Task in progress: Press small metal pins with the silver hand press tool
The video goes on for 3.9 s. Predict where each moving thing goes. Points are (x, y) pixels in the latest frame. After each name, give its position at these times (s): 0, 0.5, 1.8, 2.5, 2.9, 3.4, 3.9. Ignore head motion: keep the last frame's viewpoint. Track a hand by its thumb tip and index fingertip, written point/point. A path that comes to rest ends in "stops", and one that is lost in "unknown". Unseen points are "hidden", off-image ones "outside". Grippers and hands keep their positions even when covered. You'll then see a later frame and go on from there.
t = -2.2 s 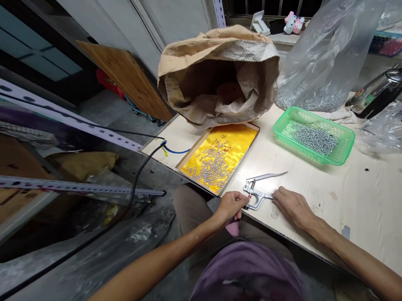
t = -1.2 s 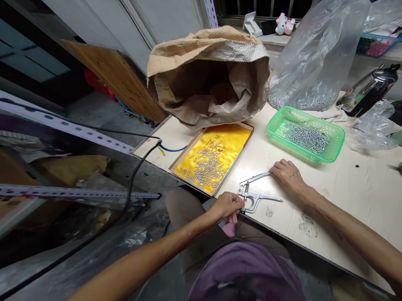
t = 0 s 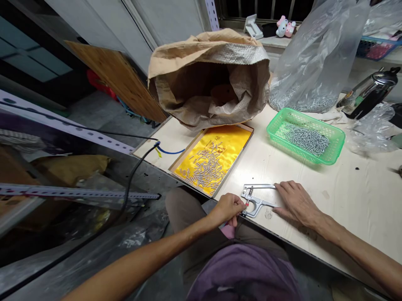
silver hand press tool: (258, 200) (267, 200) (261, 187) (253, 192) (256, 193) (256, 193) (255, 197)
small metal pin: hidden hidden hidden hidden (236, 166) (246, 196) (244, 202)
left hand: (245, 205)/(242, 212) (265, 205)/(270, 194) (268, 201)/(267, 194) (218, 143)/(219, 147) (232, 166)/(234, 168) (244, 196)/(244, 198) (243, 203)/(243, 205)
right hand: (274, 207)/(273, 186) (273, 206)/(272, 196) (241, 196)/(242, 199) (289, 158)/(287, 146) (267, 201)/(267, 203) (269, 202)/(270, 207) (266, 207)/(266, 196)

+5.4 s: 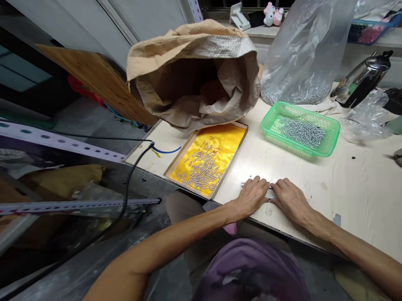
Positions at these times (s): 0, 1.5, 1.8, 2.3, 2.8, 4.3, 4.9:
silver hand press tool: (268, 191) (252, 195) (252, 195) (254, 193) (256, 195) (257, 197) (269, 198)
small metal pin: hidden hidden hidden (228, 168) (245, 199) hidden hidden
left hand: (267, 199)/(266, 189) (225, 168)/(223, 172) (226, 169)/(225, 172) (226, 173)/(228, 174) (245, 200)/(244, 203) (251, 202)/(254, 192) (261, 200)/(271, 190)
right hand: (271, 196)/(272, 190) (260, 152)/(257, 154) (289, 144)/(289, 141) (267, 199)/(266, 203) (268, 200)/(268, 205) (270, 204)/(267, 185) (272, 208)/(271, 195)

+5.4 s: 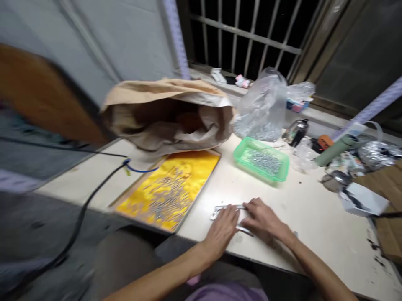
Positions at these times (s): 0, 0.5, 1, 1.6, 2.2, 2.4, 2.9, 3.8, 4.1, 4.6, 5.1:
silver hand press tool: (237, 217) (218, 219) (221, 220) (221, 220) (224, 222) (224, 222) (223, 225) (223, 225) (234, 222) (232, 214) (217, 211)
small metal pin: hidden hidden hidden hidden (212, 222) (213, 226) (210, 234) hidden hidden hidden hidden
left hand: (233, 226)/(240, 213) (249, 255)/(247, 231) (218, 212)/(221, 212) (181, 181)/(182, 183) (211, 221)/(212, 224) (212, 225)/(211, 229) (209, 234)/(206, 240) (214, 231)/(211, 229) (230, 231)/(239, 209) (234, 213)/(233, 210) (247, 243)/(244, 221)
right hand: (241, 223)/(242, 212) (224, 215)/(222, 216) (233, 172)/(232, 170) (238, 214)/(234, 214) (239, 229)/(233, 228) (241, 229)/(234, 227) (241, 233)/(233, 224) (239, 230)/(234, 210) (237, 239)/(236, 211) (236, 216)/(240, 216) (219, 209)/(214, 210)

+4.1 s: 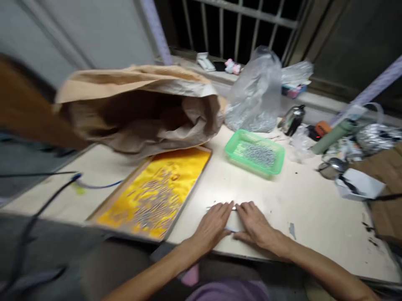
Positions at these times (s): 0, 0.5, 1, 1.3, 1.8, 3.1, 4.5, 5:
silver hand press tool: (232, 218) (231, 210) (213, 210) (218, 205) (216, 205) (242, 200) (221, 216) (221, 216)
left hand: (228, 227)/(237, 204) (232, 209)/(231, 206) (247, 237)/(242, 217) (249, 242)/(241, 220) (248, 245)/(239, 226) (211, 199)/(211, 204) (195, 148)/(195, 150) (195, 149)/(195, 149)
right hand: (235, 235)/(234, 208) (234, 212)/(238, 212) (215, 208)/(210, 208) (205, 213)/(204, 218) (200, 217)/(196, 224) (251, 207)/(251, 210) unknown

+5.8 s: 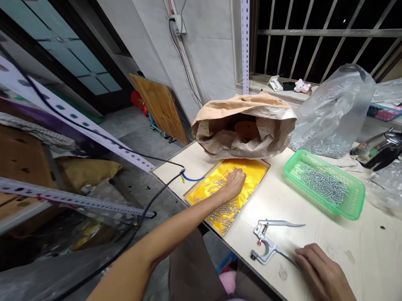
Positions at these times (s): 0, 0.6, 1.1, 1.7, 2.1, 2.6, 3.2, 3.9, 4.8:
silver hand press tool: (270, 242) (272, 243) (272, 241) (274, 251) (270, 245) (270, 248) (269, 247) (279, 248) (281, 237)
small metal pin: hidden (260, 235) (258, 244) (257, 247) (257, 250) (257, 255) (256, 254) hidden hidden
left hand: (242, 179)/(242, 181) (258, 232)/(257, 236) (259, 246)/(256, 250) (260, 248)/(253, 252) (260, 252)/(254, 254) (257, 259)/(254, 261) (256, 260)/(254, 260) (275, 261)/(275, 244) (283, 245)/(285, 231)
right hand: (305, 257)/(295, 254) (297, 257)/(290, 256) (296, 266)/(292, 268) (278, 224)/(274, 219) (292, 226)/(286, 220) (290, 228)/(286, 226) (287, 224)/(285, 225) (286, 265)/(287, 234) (289, 236)/(286, 221)

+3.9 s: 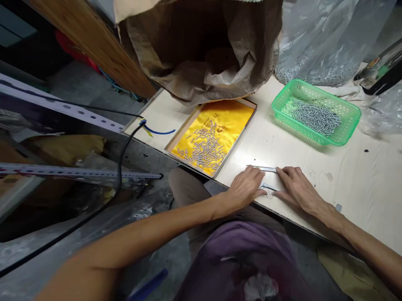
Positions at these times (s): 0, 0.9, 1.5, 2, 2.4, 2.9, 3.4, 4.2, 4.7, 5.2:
silver hand press tool: (266, 179) (267, 170) (252, 170) (246, 172) (246, 172) (246, 168) (254, 171) (256, 172) (254, 175) (254, 176)
small metal pin: hidden hidden hidden hidden hidden hidden (245, 172) (244, 177) (244, 183) (243, 185)
left hand: (263, 189)/(263, 177) (271, 177)/(273, 167) (279, 198)/(276, 191) (254, 167)/(258, 161) (210, 119)/(215, 121) (207, 120)/(210, 125) (244, 173)/(244, 174) (243, 177)/(242, 179) (243, 185)/(242, 186) (243, 187)/(242, 189)
right hand: (273, 190)/(275, 168) (276, 169)/(274, 158) (247, 174)/(247, 178) (300, 107)/(303, 108) (308, 136)/(311, 121) (269, 177)/(263, 170) (267, 179)/(265, 178) (267, 179)/(266, 179) (266, 182)/(264, 178) (268, 185)/(267, 154)

